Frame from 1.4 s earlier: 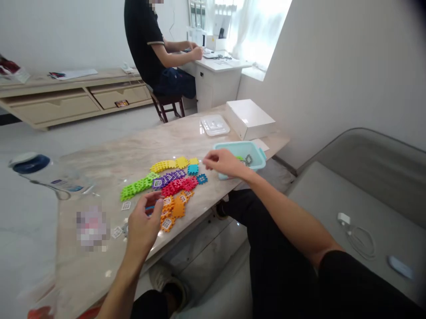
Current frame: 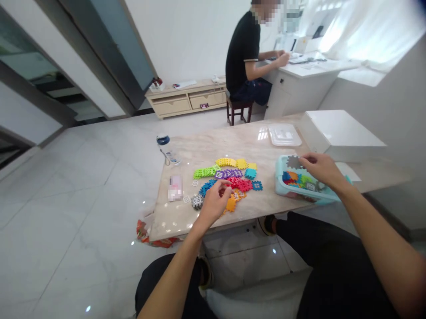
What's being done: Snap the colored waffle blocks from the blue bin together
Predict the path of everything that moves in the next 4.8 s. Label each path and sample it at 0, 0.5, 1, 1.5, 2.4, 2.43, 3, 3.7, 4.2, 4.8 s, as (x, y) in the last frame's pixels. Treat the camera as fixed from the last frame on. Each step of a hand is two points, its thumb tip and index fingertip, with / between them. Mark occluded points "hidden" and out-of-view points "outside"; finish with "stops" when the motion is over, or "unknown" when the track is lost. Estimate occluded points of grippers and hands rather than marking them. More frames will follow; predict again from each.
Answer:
gray waffle block: (295, 162) (214, 189) (215, 189) (255, 168) (247, 173) (247, 173) (256, 184) (258, 187) stops
dark blue waffle block: hidden hidden hidden hidden hidden hidden hidden (288, 172) (262, 174) (217, 176)
left hand: (233, 187)/(232, 186) (219, 188)/(215, 191) (219, 191)/(216, 194) (213, 183)/(211, 182) (211, 185)/(212, 184) (212, 185)/(212, 184) (228, 185)/(227, 186) (242, 185)/(236, 184) (228, 189)/(227, 189) (210, 184)/(211, 186)
right hand: (297, 158)/(297, 162) (220, 190)/(218, 186) (219, 200)/(211, 191) (256, 172)/(255, 163) (247, 180)/(250, 172) (247, 181)/(250, 174) (251, 187)/(256, 180) (294, 169)/(299, 171) (287, 174)/(289, 179) (222, 173)/(225, 177)

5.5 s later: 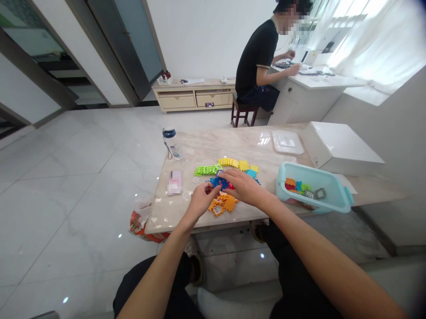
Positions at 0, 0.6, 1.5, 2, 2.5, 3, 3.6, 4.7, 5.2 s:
dark blue waffle block: (218, 183) (227, 171) (224, 175) (241, 172) (260, 184) (257, 182) stops
green waffle block: (306, 188) (306, 188) (306, 188) (306, 188) (306, 188) (306, 188) (306, 183) (306, 184) (242, 172)
left hand: (224, 186)/(217, 193) (212, 179)/(209, 184) (214, 184)/(212, 188) (208, 181)/(204, 178) (209, 182)/(206, 182) (222, 187)/(213, 180) (248, 183)/(237, 181) (240, 191)/(241, 193) (223, 178)/(227, 185)
right hand: (223, 191)/(216, 180) (227, 172)/(229, 177) (219, 185)/(218, 172) (242, 178)/(240, 170) (260, 189)/(264, 182) (304, 158)/(304, 161) (301, 191)/(305, 182) (304, 187)/(304, 184) (232, 174)/(237, 170)

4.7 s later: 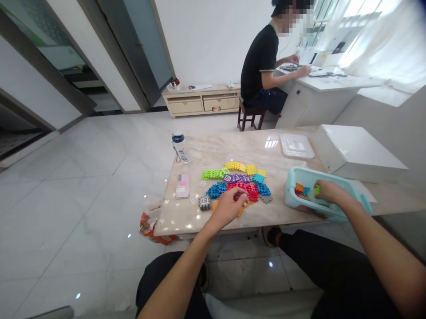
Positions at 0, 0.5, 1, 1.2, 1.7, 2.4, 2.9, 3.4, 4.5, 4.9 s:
green waffle block: (317, 190) (251, 177) (227, 181) (224, 182) (227, 185) (250, 179) (227, 174) stops
left hand: (247, 196)/(249, 198) (231, 183)/(235, 189) (226, 178)/(225, 186) (222, 180)/(221, 187) (230, 187)/(226, 187) (210, 173)/(207, 175) (204, 181)/(198, 182) (222, 181)/(218, 178) (226, 184)/(227, 181) (225, 185)/(225, 181)
right hand: (315, 193)/(316, 190) (240, 178)/(244, 175) (228, 176)/(233, 185) (229, 182)/(229, 186) (229, 196)/(224, 181) (246, 186)/(248, 176) (234, 179)/(233, 172) (323, 170)/(318, 169) (294, 184)/(302, 187) unknown

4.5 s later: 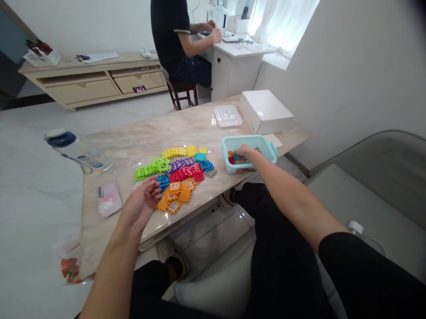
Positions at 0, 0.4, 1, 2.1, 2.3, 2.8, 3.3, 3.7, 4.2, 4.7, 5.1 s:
solid orange waffle block: (231, 155) (231, 153) (231, 149) (140, 171) (148, 168) (166, 182) (158, 192) (154, 197) stops
light blue waffle block: hidden hidden hidden hidden hidden hidden hidden hidden (164, 173) (168, 161) (171, 155)
red waffle block: hidden hidden (232, 156) (141, 177) (144, 173) (122, 184) (124, 176) (125, 183) (132, 179) (143, 179) (146, 178)
left hand: (157, 183)/(156, 178) (155, 184)/(153, 180) (154, 183)/(153, 178) (150, 175)/(153, 177) (152, 173)/(155, 175) (129, 182)/(134, 183) (129, 177)/(133, 178) (127, 182)/(135, 182) (134, 178)/(140, 179) (144, 177)/(147, 178) (148, 175)/(151, 177)

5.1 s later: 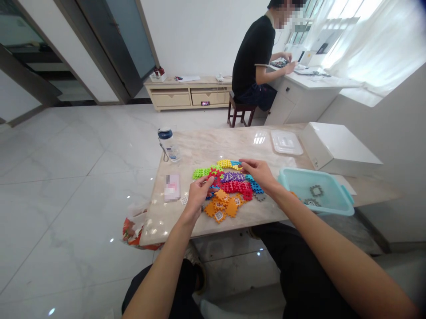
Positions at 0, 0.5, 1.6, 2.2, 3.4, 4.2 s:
light blue waffle block: (236, 164) (227, 165) (230, 176) hidden hidden hidden
red waffle block: (215, 178) (214, 177) (200, 170) (216, 178) (247, 191) (248, 191)
red waffle block: hidden hidden hidden hidden (216, 179) (234, 184)
left hand: (216, 176)/(214, 178) (214, 176)/(213, 177) (200, 170)/(198, 171) (220, 179)/(216, 177) (216, 178)/(211, 177) (214, 177)/(211, 177)
right hand: (239, 163)/(238, 162) (230, 165)/(229, 162) (236, 177)/(233, 175) (225, 173)/(224, 171) (244, 184)/(245, 185) (240, 183)/(242, 185)

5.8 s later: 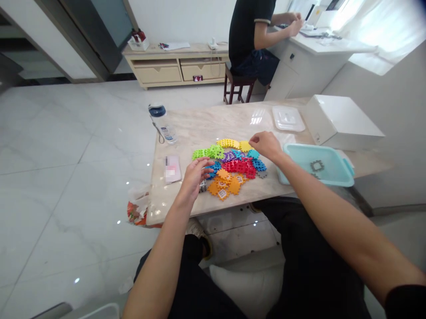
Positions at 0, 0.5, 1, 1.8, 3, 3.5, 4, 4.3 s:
orange waffle block with white center: (297, 169) (297, 169) (297, 169) (298, 167) (301, 167) (302, 167) (325, 154) (298, 141)
left hand: (211, 160)/(210, 159) (227, 156)/(226, 152) (246, 153)/(243, 149) (246, 160)/(245, 156) (247, 160)/(246, 156) (246, 159)/(246, 155) (247, 157)/(245, 154) (238, 152)/(242, 153)
right hand: (254, 142)/(253, 143) (316, 139)/(314, 141) (302, 170)/(294, 165) (307, 174)/(294, 167) (299, 176)/(292, 166) (300, 177)/(292, 166) (318, 154)/(314, 148) (295, 141)/(287, 134)

